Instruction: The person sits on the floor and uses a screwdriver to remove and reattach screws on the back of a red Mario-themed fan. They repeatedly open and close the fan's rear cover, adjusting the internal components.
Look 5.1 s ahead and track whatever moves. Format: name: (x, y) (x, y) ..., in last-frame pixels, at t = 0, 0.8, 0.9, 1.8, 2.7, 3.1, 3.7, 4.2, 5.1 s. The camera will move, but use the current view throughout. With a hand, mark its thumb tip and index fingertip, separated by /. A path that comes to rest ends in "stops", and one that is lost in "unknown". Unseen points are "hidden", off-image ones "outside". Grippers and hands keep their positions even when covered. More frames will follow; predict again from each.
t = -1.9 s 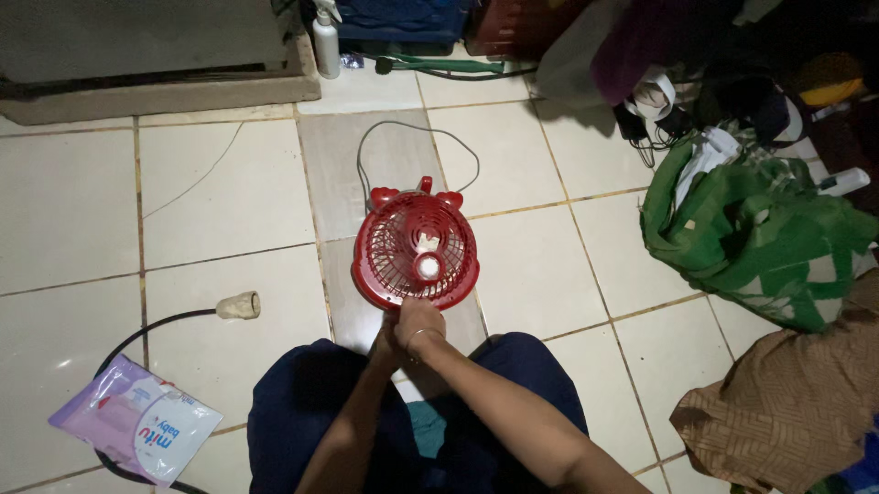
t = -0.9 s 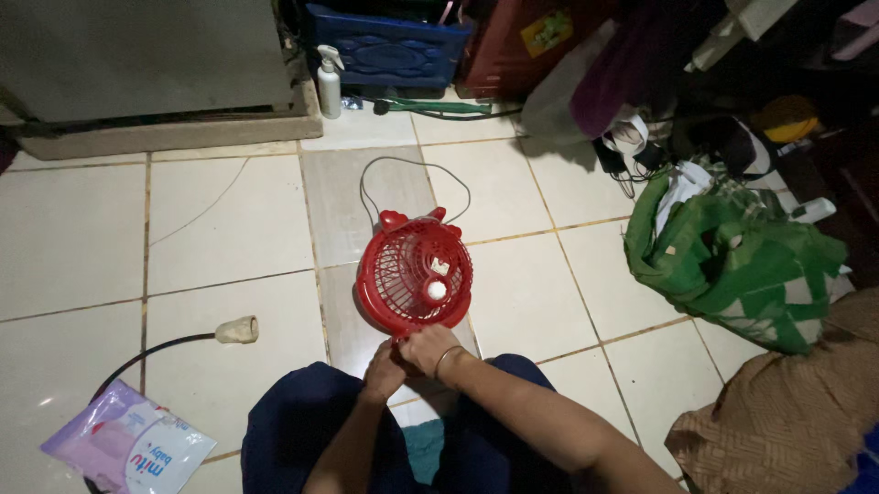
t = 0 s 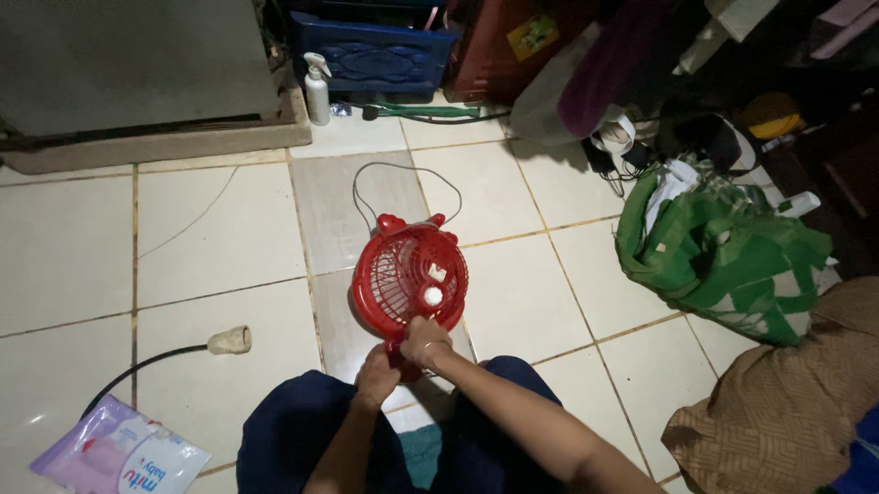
red Mario-themed fan: (411, 285) (407, 284) (406, 284) (403, 284) (404, 281) (409, 292) (412, 299) (422, 320) (422, 296)
small yellow-handled screwdriver: hidden (420, 341) (423, 345) (406, 356) (404, 343) hidden hidden hidden hidden
left hand: (397, 363)/(393, 349) (391, 350)/(382, 342) (386, 345)/(375, 338) (356, 337)/(350, 329) (377, 342)/(357, 331) (376, 355)/(358, 341) (380, 357)/(361, 347) (394, 370)/(373, 362) (403, 303)/(381, 293)
right hand: (408, 344)/(416, 337) (426, 348)/(422, 345) (428, 348)/(425, 344) (426, 365)/(425, 361) (412, 363)/(412, 352) (401, 357)/(404, 355) (401, 364)/(413, 355) (438, 354)/(436, 340) (436, 355)/(457, 288)

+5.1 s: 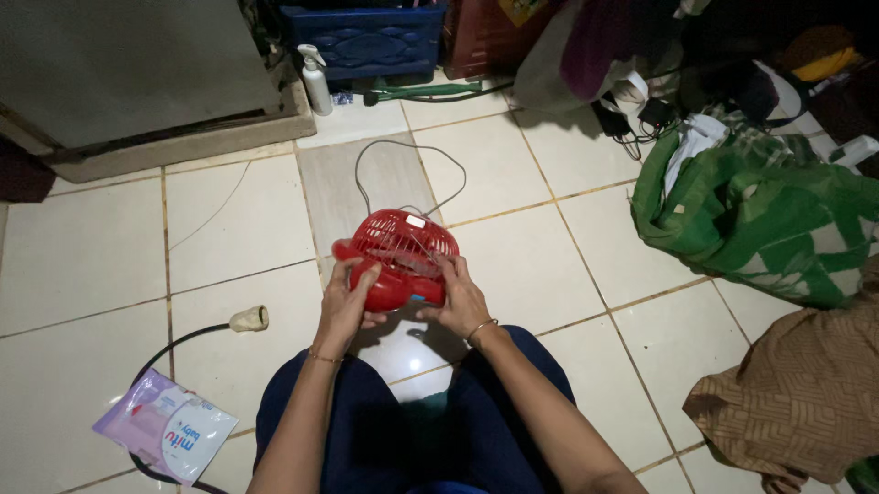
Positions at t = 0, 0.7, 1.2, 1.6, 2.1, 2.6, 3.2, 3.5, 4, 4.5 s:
red Mario-themed fan: (400, 261) (402, 245) (403, 243) (401, 243) (399, 246) (398, 243) (397, 235) (394, 234) (389, 246) (391, 252)
small yellow-handled screwdriver: hidden hidden hidden hidden hidden (474, 228) (478, 261) (458, 221) (457, 221) (458, 231)
left hand: (375, 266)/(361, 260) (403, 247)/(382, 228) (388, 270)/(374, 219) (381, 257)/(372, 222) (385, 252)/(378, 223) (381, 247)/(370, 221) (376, 239)/(366, 215) (372, 238)/(360, 219) (365, 231)/(351, 214) (370, 249)/(351, 218)
right hand: (419, 319)/(437, 253) (441, 275)/(441, 243) (442, 265)/(441, 233) (439, 257)/(437, 225) (434, 256)/(432, 216) (452, 249)/(465, 226) (461, 270)/(464, 263) (438, 222)/(454, 203) (441, 231)/(451, 233) (438, 232)/(449, 225)

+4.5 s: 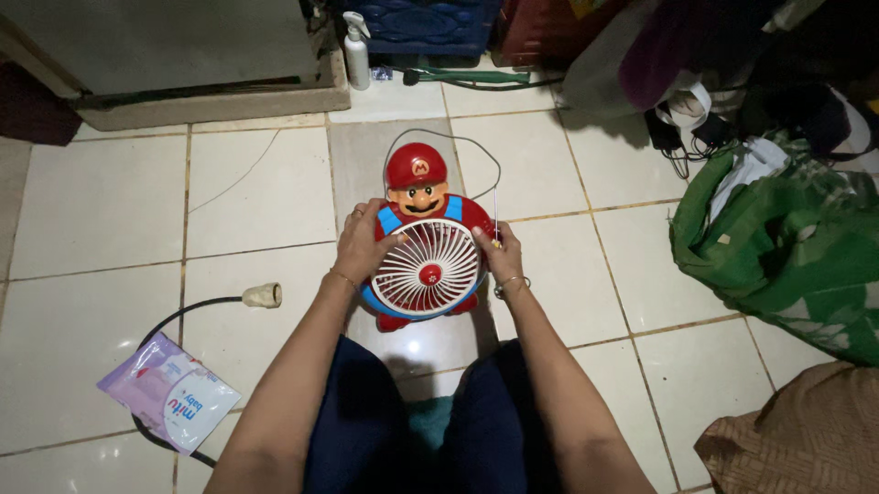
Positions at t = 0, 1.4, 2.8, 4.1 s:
red Mario-themed fan: (423, 244) (449, 251) (435, 251) (433, 257)
small yellow-handled screwdriver: (496, 229) (470, 277) (466, 271) (464, 279)
left hand: (403, 240)/(387, 204) (444, 241)/(420, 213) (426, 245)/(397, 215) (411, 237)/(390, 221)
right hand: (475, 229)/(487, 221) (456, 286)/(470, 268) (449, 270)/(464, 275) (447, 277)/(464, 266)

